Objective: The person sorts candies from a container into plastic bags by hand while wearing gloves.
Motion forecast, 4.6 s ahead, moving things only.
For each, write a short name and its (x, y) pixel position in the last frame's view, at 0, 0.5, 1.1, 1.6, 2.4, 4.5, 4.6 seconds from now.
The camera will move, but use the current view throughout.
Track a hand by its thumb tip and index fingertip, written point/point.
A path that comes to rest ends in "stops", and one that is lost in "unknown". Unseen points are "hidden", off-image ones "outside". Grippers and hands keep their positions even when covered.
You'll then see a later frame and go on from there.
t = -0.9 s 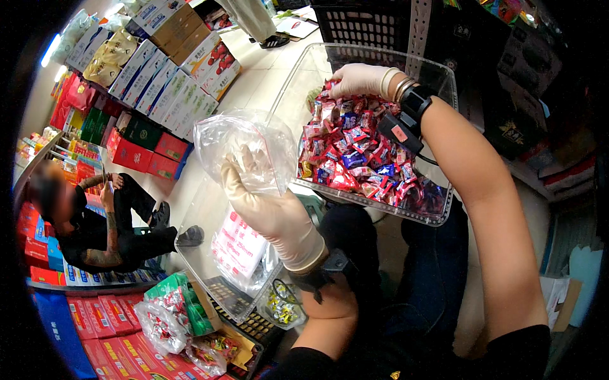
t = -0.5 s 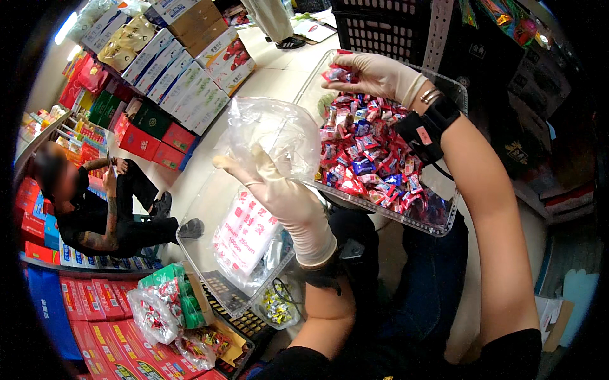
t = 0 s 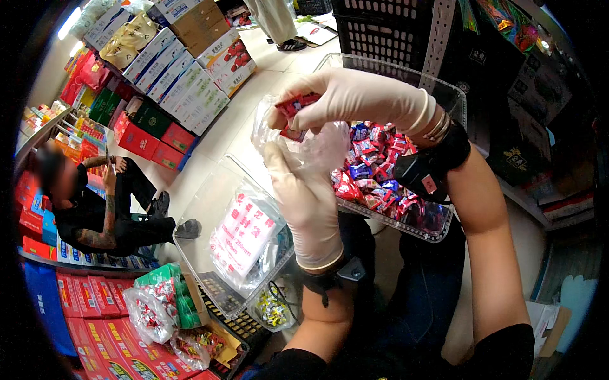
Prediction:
clear plastic bag: (300, 141) (305, 145) (297, 136) (273, 138) (275, 140) (285, 139) (286, 139)
handful of red-wrapped candies: (296, 112) (297, 139) (296, 133) (276, 141) (278, 142) (288, 140) (288, 140)
left hand: (268, 142)/(279, 114) (271, 143)/(298, 115) (260, 139)/(283, 112) (237, 157)/(255, 125) (241, 156)/(259, 126) unknown
right hand: (295, 133)/(276, 125) (296, 143)/(273, 123) (285, 109)/(270, 105) (350, 160)/(345, 142) (329, 120)/(328, 124) (368, 102)/(362, 90) (367, 106)/(360, 92)

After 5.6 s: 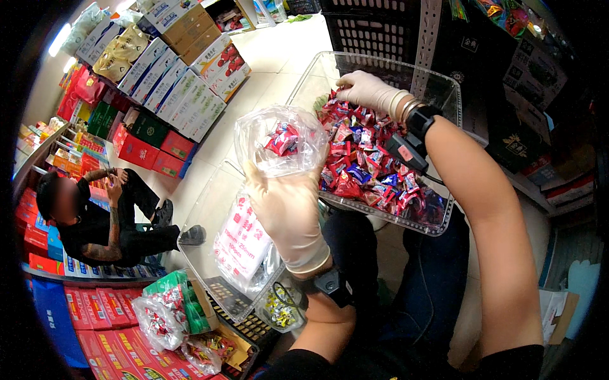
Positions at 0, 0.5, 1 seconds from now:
right hand: (339, 100)/(336, 87) (337, 114)/(335, 101) (340, 89)/(344, 92)

